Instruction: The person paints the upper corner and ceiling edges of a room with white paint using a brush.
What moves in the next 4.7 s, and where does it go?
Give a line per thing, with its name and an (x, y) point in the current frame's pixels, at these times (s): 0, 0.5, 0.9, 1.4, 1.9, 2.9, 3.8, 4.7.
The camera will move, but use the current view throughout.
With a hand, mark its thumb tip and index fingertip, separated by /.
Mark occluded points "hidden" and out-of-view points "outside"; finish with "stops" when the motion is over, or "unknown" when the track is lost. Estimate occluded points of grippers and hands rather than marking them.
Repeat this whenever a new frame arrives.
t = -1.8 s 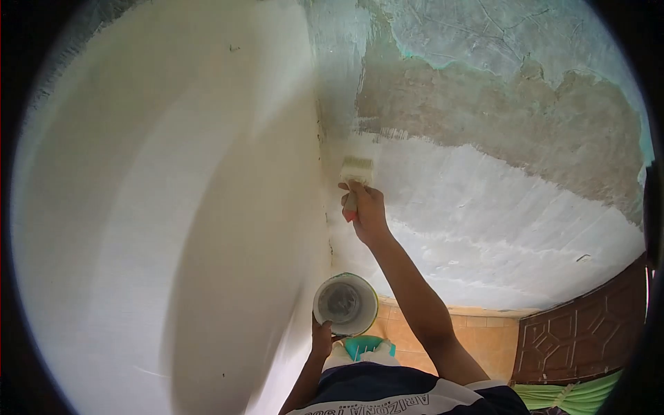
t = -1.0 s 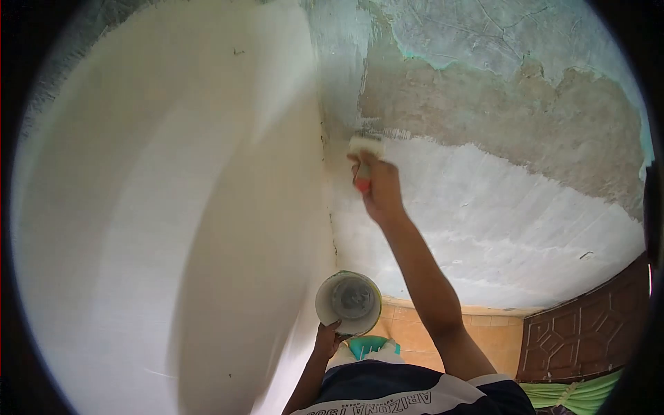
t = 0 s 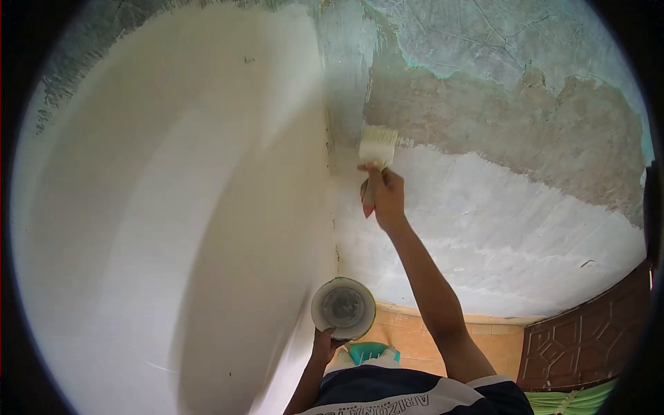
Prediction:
paintbrush with red-tipped handle: (375, 166) (374, 142) (369, 178) (367, 190) (364, 174) (372, 156) (376, 191) (370, 164)
right hand: (372, 163)/(361, 171) (370, 139)/(358, 146) (368, 177)/(359, 179) (362, 188)/(354, 193) (361, 174)/(349, 183) (370, 153)/(356, 163) (378, 182)/(364, 188) (367, 160)/(355, 171)

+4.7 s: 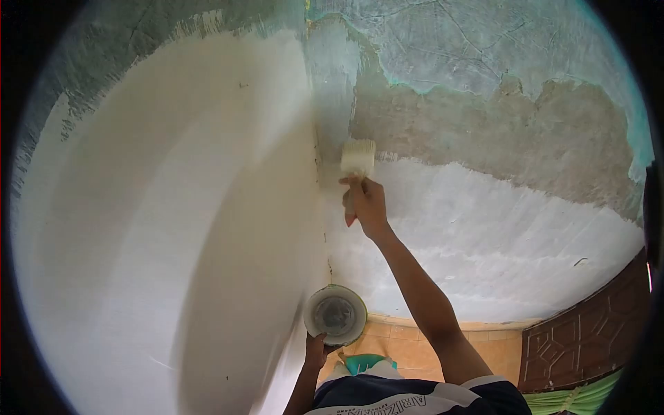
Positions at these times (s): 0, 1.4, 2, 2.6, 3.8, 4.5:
paintbrush with red-tipped handle: (356, 177) (356, 201) (364, 195) (365, 204) (419, 258) (382, 195)
small white paint bucket: (335, 315) (337, 313) (350, 315) (345, 320) (363, 288) (371, 284)
left hand: (327, 333)/(320, 319) (330, 332)/(321, 319) (344, 335)/(334, 325) (338, 340)/(329, 327) (350, 303)/(341, 289) (362, 294)/(361, 282)
right hand: (353, 174)/(343, 185) (353, 197)/(343, 204) (359, 190)/(346, 200) (363, 194)/(351, 201) (423, 262)/(406, 260) (383, 194)/(371, 209)

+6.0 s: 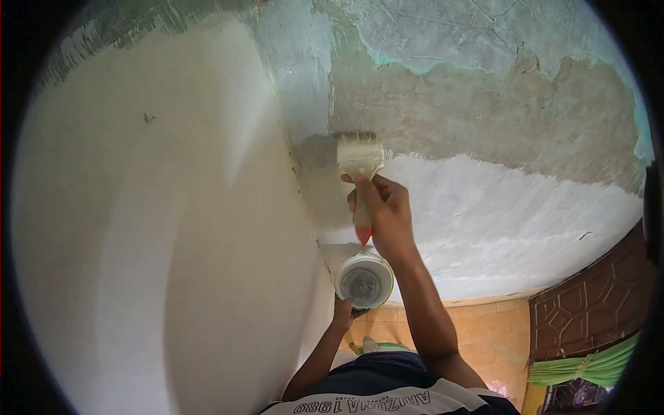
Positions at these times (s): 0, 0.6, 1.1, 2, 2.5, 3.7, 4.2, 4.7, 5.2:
paintbrush with red-tipped handle: (361, 178) (369, 195) (362, 226) (378, 211) (372, 205) (384, 189) (375, 189) (380, 182) (370, 214)
right hand: (359, 178)/(346, 183) (368, 191)/(355, 193) (359, 226)/(349, 231) (373, 222)/(376, 229) (369, 210)/(365, 224) (389, 179)/(369, 188) (371, 191)/(360, 209) (377, 174)/(362, 182) (366, 214)/(353, 221)

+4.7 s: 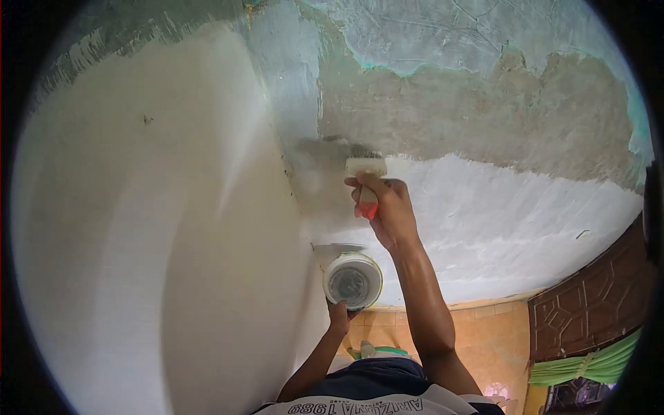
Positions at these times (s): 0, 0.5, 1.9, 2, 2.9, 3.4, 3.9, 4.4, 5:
paintbrush with red-tipped handle: (367, 182) (360, 215) (367, 185) (369, 200) (375, 214) (373, 180) (375, 200) (375, 183) (370, 223)
small white paint bucket: (353, 281) (351, 283) (354, 283) (354, 284) (352, 281) (358, 284) (363, 290) (366, 290) (357, 287)
left hand: (348, 298)/(337, 287) (347, 299)/(338, 287) (351, 300)/(338, 287) (350, 301)/(338, 288) (349, 299)/(338, 284) (352, 299)/(341, 285) (356, 306)/(345, 292) (359, 307)/(348, 293) (352, 301)/(341, 288)
right hand: (364, 174)/(350, 182) (356, 214)/(344, 222) (364, 186)/(349, 194) (366, 203)/(354, 215) (374, 211)/(363, 226) (367, 175)/(356, 182) (374, 203)/(362, 207) (374, 171)/(358, 175) (370, 219)/(356, 225)

